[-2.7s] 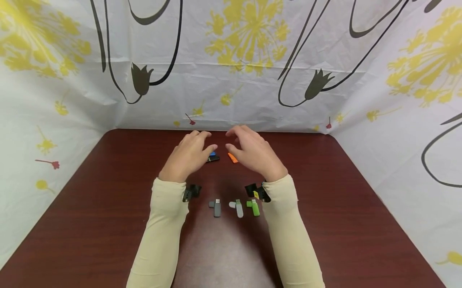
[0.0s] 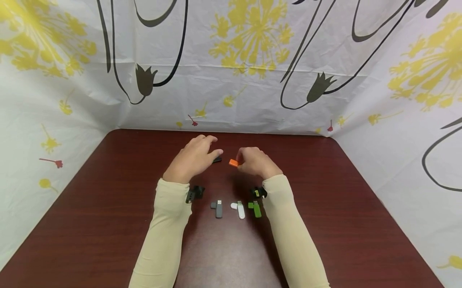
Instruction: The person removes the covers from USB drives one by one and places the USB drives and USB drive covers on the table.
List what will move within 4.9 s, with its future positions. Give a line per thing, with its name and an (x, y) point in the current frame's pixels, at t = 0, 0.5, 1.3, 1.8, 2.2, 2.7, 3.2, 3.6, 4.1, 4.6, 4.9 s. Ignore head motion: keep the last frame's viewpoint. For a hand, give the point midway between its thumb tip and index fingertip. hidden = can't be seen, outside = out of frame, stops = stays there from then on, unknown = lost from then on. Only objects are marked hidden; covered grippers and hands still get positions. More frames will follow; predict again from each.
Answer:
orange USB drive: (238, 164) (244, 162) (246, 152) (247, 153) (248, 153) (256, 144) (258, 146) (264, 157) hidden hidden hidden
orange USB cap: (232, 162) (236, 161) (235, 152) (236, 153) (237, 153) (224, 144) (224, 143) (227, 145) (232, 148) stops
left hand: (224, 146) (233, 152) (243, 154) (244, 154) (245, 155) (232, 148) (231, 146) (235, 148) (240, 151) stops
right hand: (243, 166) (246, 163) (248, 154) (244, 156) (246, 156) (252, 146) (262, 149) (266, 159) (261, 178) (259, 188) (257, 190)

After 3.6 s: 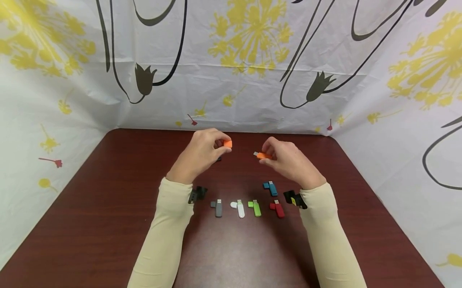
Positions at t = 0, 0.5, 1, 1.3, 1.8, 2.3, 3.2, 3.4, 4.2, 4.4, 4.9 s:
orange USB drive: (263, 156) hidden hidden hidden hidden (254, 188) stops
orange USB cap: (227, 144) (232, 147) (232, 147) (233, 147) (233, 148) (234, 149) (234, 153) (236, 159) (246, 185) stops
left hand: (235, 148) (240, 150) (240, 150) (240, 150) (241, 152) (242, 153) (242, 156) (243, 162) (249, 185) stops
right hand: (266, 158) (261, 177) (259, 187) (257, 189) (256, 188) (259, 184) (250, 147) (257, 145) (271, 143) stops

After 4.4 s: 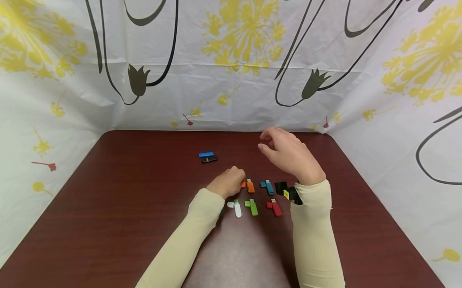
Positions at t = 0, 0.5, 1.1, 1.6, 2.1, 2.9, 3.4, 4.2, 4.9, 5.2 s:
black USB drive: (212, 159) (212, 159) (212, 159) (212, 159) (212, 159) (212, 159) (214, 164) (216, 173) (216, 172) (217, 164)
black USB cap: (204, 161) (204, 161) (204, 161) (204, 161) (204, 161) (204, 161) (203, 161) (212, 175) (210, 174) (208, 163)
left hand: (246, 185) (247, 185) (246, 181) (225, 152) (207, 138) (208, 137) (210, 138) (211, 139) stops
right hand: (264, 143) (263, 144) (264, 145) (262, 144) (240, 137) (216, 149) (212, 162) (219, 170) (221, 173) (219, 166)

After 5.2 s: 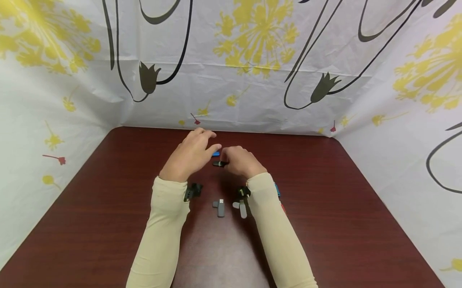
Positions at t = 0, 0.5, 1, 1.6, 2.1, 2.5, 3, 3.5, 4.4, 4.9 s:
black USB drive: (224, 164) (232, 156) (238, 150) (237, 149) (238, 150) (240, 150) stops
black USB cap: (216, 163) (222, 154) (227, 147) (225, 148) (226, 149) (228, 150) (228, 149) (228, 149) (228, 149) (223, 147)
left hand: (223, 141) (226, 143) (223, 149) (231, 151) (234, 151) (235, 151) (235, 150) (235, 150) (235, 150) (231, 148)
right hand: (227, 166) (233, 157) (239, 151) (238, 151) (236, 152) (236, 153) (237, 153) (238, 152) (239, 152) (242, 149)

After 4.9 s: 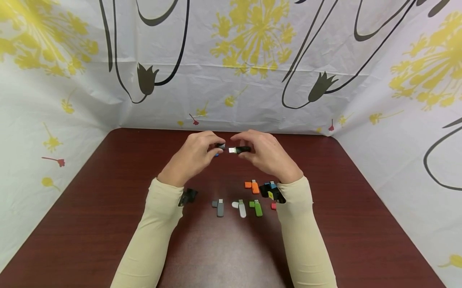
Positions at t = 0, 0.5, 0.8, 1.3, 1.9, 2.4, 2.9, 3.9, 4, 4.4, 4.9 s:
black USB drive: (241, 150) (243, 154) (241, 164) hidden hidden hidden hidden (238, 186) stops
black USB cap: (221, 146) (218, 145) (219, 145) (221, 146) (220, 147) (222, 148) (223, 150) (228, 180) (229, 183) (232, 182) (233, 183)
left hand: (229, 148) (226, 146) (226, 148) (227, 148) (228, 148) (229, 149) (230, 151) (231, 182) (231, 184) (236, 184) (238, 186)
right hand: (240, 149) (246, 157) (247, 168) (243, 182) (239, 186) (239, 188) (240, 183) (255, 163) stops

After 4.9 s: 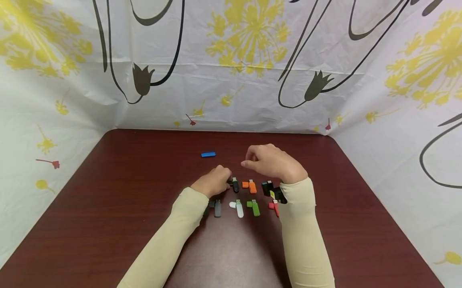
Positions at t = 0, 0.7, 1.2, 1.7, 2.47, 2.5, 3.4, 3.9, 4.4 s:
bright blue capped USB drive: (209, 154) (209, 154) (209, 154) (209, 154) (206, 154) (206, 154) (208, 164) (208, 173) (206, 167)
left hand: (235, 186) (229, 168) (205, 144) (203, 142) stops
right hand: (249, 165) (250, 164) (243, 157) (219, 140) (211, 151) (211, 152) (213, 163) (217, 173) (211, 170)

